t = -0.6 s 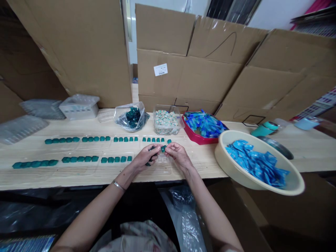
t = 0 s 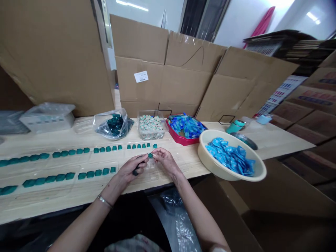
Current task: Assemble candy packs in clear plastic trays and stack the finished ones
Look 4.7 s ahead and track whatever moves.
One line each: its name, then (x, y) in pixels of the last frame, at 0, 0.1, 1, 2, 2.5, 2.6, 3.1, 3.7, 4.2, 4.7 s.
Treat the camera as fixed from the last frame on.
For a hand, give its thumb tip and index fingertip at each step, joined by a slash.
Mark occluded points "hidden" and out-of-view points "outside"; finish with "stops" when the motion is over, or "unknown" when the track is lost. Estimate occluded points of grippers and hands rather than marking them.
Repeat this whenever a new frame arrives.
green wrapped candy: (151, 155) (152, 155) (162, 144) stops
green wrapped candy: hidden hidden hidden hidden (149, 153) (151, 153) (157, 156) (171, 156) (174, 159) (162, 160)
handful of green candies: (137, 170) (138, 171) (142, 171) (140, 164) (142, 167) (142, 167) (147, 166) (161, 167) (161, 172) (149, 177)
left hand: (148, 157)/(147, 158) (150, 157)/(150, 158) (153, 157)/(152, 159) (145, 149)/(149, 154) (147, 150)/(151, 152) (150, 152)/(152, 154) (156, 156)/(156, 159) (170, 155)/(168, 159) (173, 160)/(172, 160) (161, 160)/(159, 165)
right hand: (154, 155)/(153, 153) (154, 156)/(152, 151) (160, 144)/(161, 143) (156, 147)/(154, 146) (152, 152)/(152, 154) (153, 152)/(153, 153) (158, 158)/(158, 154) (173, 161)/(174, 156) (175, 163)/(176, 158) (166, 162)/(166, 159)

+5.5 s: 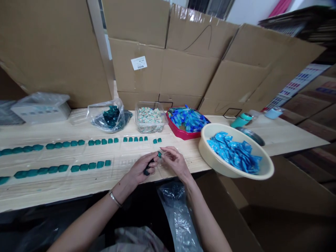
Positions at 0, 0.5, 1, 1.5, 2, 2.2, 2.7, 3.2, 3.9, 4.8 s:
green wrapped candy: (160, 154) (165, 139) stops
green wrapped candy: hidden hidden hidden hidden (158, 148) (161, 148) (169, 140) (168, 136) stops
handful of green candies: (148, 169) (147, 164) (143, 162) (147, 153) (150, 156) (152, 160) stops
left hand: (158, 154)/(157, 157) (158, 150)/(157, 152) (151, 146)/(152, 147) (148, 141)/(149, 143) (155, 142)/(157, 145) (160, 149)/(161, 153) stops
right hand: (162, 156)/(160, 149) (166, 142)/(163, 140) (163, 138)/(162, 139) (147, 161)/(145, 155) (161, 148)/(162, 145) (164, 148)/(164, 146) (173, 141)/(170, 140) (170, 137)/(166, 136) stops

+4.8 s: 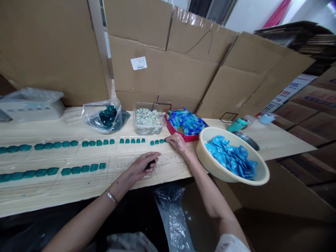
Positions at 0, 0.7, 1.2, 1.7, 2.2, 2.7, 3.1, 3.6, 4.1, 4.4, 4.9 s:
green wrapped candy: hidden hidden (160, 153) (160, 155) (163, 158) (171, 140) stops
green wrapped candy: hidden hidden hidden hidden hidden hidden hidden hidden (159, 157) (159, 157) (179, 160)
handful of green candies: (150, 165) (149, 164) (149, 159) (152, 159) (154, 160) (150, 161) (148, 166) (149, 162) (148, 160) (148, 160) (149, 163)
left hand: (159, 155)/(160, 155) (155, 149)/(159, 155) (158, 153)/(160, 152) (160, 157)/(161, 153) (162, 159)/(163, 157) (160, 159)/(160, 161) (156, 153)/(159, 156) (150, 147)/(159, 151) (158, 155)/(159, 154) (158, 158)/(158, 156) (164, 176)/(165, 174)
right hand: (166, 141)/(165, 140) (154, 162)/(150, 159) (162, 156)/(162, 151) (164, 157)/(161, 154) (166, 156)/(165, 154) (172, 140)/(168, 139) (170, 143)/(168, 140) (152, 163)/(150, 158) (158, 159)/(160, 154) (162, 157)/(163, 154) (181, 164)/(181, 158)

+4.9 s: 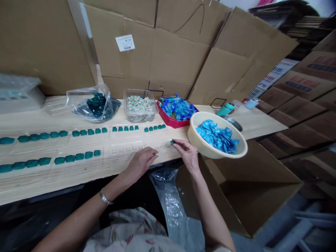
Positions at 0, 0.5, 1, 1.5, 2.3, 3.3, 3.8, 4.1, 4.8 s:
green wrapped candy: hidden hidden hidden (146, 149) (153, 142) (149, 142) (169, 144) stops
left hand: (158, 157)/(159, 155) (158, 164)/(157, 166) (145, 137)/(157, 142) (141, 133)/(155, 139) (151, 142)/(153, 144) (149, 144)/(152, 141) (156, 157)/(157, 156) (159, 164)/(156, 166) (158, 163)/(155, 166)
right hand: (173, 145)/(173, 141) (172, 146)/(170, 145) (162, 148)/(159, 147) (148, 150)/(147, 146) (156, 143)/(153, 140) (157, 147)/(155, 143) (170, 146)/(170, 142) (168, 146)/(164, 142) (168, 147)/(164, 146)

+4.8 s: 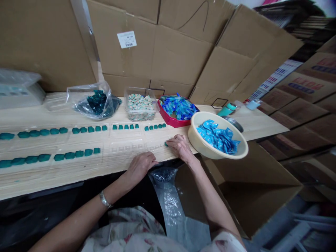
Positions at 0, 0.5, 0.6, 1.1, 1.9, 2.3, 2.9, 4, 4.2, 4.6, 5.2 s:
green wrapped candy: hidden hidden hidden (147, 148) (155, 146) (156, 148) (164, 144) (160, 144) stops
green wrapped candy: hidden hidden hidden hidden hidden hidden hidden (140, 149) (143, 148) (150, 144) (151, 147)
left hand: (158, 162)/(155, 165) (160, 162)/(157, 164) (159, 155)/(158, 157) (144, 134)/(152, 138) (154, 149)/(155, 145) (155, 149)/(154, 147) (156, 164)/(156, 159) (140, 138)/(150, 141) (139, 135)/(152, 136) (148, 144)/(150, 142) (149, 149)/(150, 148)
right hand: (168, 146)/(164, 145) (167, 145)/(165, 145) (167, 146)/(164, 142) (150, 150)/(147, 146) (159, 146)/(158, 148) (160, 150)/(159, 144) (166, 146)/(162, 143) (160, 144)/(158, 141) (147, 152)/(144, 148) (152, 147)/(152, 143) (153, 147)/(155, 144)

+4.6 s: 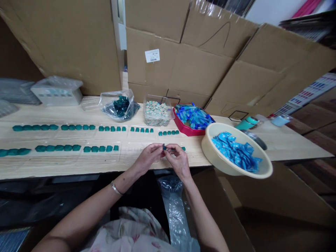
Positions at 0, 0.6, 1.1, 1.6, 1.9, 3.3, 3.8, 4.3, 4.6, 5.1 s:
green wrapped candy: (164, 148) (165, 151) (163, 149) (171, 151) (173, 150) (168, 150) (168, 150) (168, 150) (168, 150) hidden
left hand: (163, 148)/(164, 146) (164, 152)/(164, 152) (161, 147)/(159, 150) (164, 156)/(164, 156) (167, 170)/(168, 168) (131, 112)/(131, 109) (131, 113)/(131, 110) (129, 114)/(131, 111) (126, 102)/(127, 101) (124, 103)/(129, 105)
right hand: (166, 151)/(166, 147) (168, 151)/(169, 149) (172, 152)/(171, 146) (174, 154)/(172, 151) (173, 150)/(172, 148) (190, 164)/(186, 161) (181, 165)/(177, 163) (174, 166)/(170, 164) (172, 166)/(169, 164) (158, 150)/(155, 145)

